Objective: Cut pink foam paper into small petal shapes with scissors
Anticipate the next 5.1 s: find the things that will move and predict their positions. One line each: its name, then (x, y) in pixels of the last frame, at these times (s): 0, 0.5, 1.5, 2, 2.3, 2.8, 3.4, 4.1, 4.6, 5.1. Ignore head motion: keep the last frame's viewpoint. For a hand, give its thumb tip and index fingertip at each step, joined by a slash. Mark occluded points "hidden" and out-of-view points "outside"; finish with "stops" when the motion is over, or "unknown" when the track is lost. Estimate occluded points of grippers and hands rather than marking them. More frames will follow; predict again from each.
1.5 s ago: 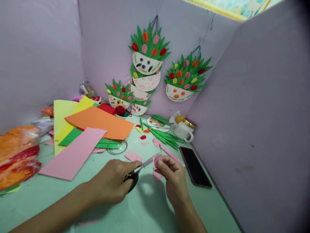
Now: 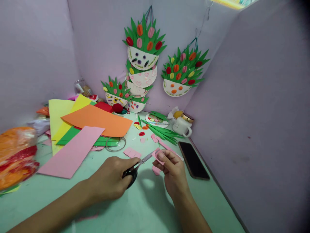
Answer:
right hand: (159, 153)/(159, 155) (155, 155)/(155, 157) (156, 154)/(156, 157) (156, 155)/(155, 156) (156, 155)/(155, 156) (157, 154)/(156, 156) (157, 153)/(156, 156) (155, 156)/(155, 159) stops

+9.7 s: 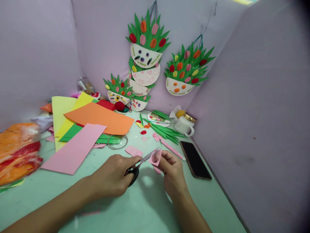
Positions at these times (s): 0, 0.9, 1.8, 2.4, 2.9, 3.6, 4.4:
black-handled scissors: (138, 165) (138, 165) (137, 165) (135, 164) (127, 149) (140, 166) (140, 167)
left hand: (130, 173)/(141, 170) (131, 172)/(140, 173) (129, 172)/(136, 174) (127, 171)/(137, 173) (134, 153)/(132, 149) (137, 174)/(143, 170) (136, 175)/(143, 170)
right hand: (156, 155)/(155, 158) (156, 154)/(156, 157) (157, 153)/(157, 157) (157, 153)/(157, 156) (162, 150)/(162, 154) (153, 155)/(154, 157) (152, 156)/(154, 157)

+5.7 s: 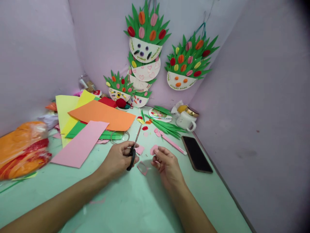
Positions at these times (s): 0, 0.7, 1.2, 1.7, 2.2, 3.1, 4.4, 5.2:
black-handled scissors: (134, 149) (135, 150) (136, 152) (137, 157) (143, 165) stops
small pink foam petal piece: (154, 150) (141, 160) (143, 156) (155, 149) (154, 149) stops
left hand: (141, 157)/(139, 147) (142, 161)/(141, 149) (146, 159)/(141, 148) (142, 165)/(144, 158) (141, 170)/(146, 167) (137, 169)/(145, 167) stops
right hand: (154, 149)/(156, 149) (143, 159)/(147, 148) (142, 155)/(142, 160) (156, 146)/(155, 150) (157, 147)/(157, 150) stops

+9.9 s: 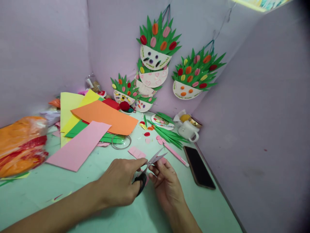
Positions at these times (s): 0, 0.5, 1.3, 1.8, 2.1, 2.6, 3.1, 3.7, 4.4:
black-handled scissors: (145, 171) (145, 171) (134, 151) (126, 139) (126, 140) (125, 136) (127, 136) (126, 139) (128, 144)
small pink foam petal piece: (160, 159) (160, 159) (167, 157) (174, 153) (167, 150) (166, 150) stops
short pink foam strip: (137, 153) (137, 153) (137, 153) (137, 153) (137, 153) (137, 153) (135, 153) (137, 153) (141, 158)
left hand: (139, 179)/(146, 176) (139, 179)/(145, 177) (132, 160)/(135, 161) (125, 145)/(129, 136) (127, 147)/(128, 135) (125, 144)/(127, 135) (123, 144)/(128, 136) (122, 145)/(129, 138) (136, 152)/(134, 141)
right hand: (158, 159)/(158, 161) (158, 160)/(158, 161) (162, 155)/(162, 157) (172, 153)/(169, 155) (171, 154)/(173, 147) (156, 156)/(155, 155) (142, 158)/(143, 154) (141, 158)/(141, 155) (141, 162)/(145, 166)

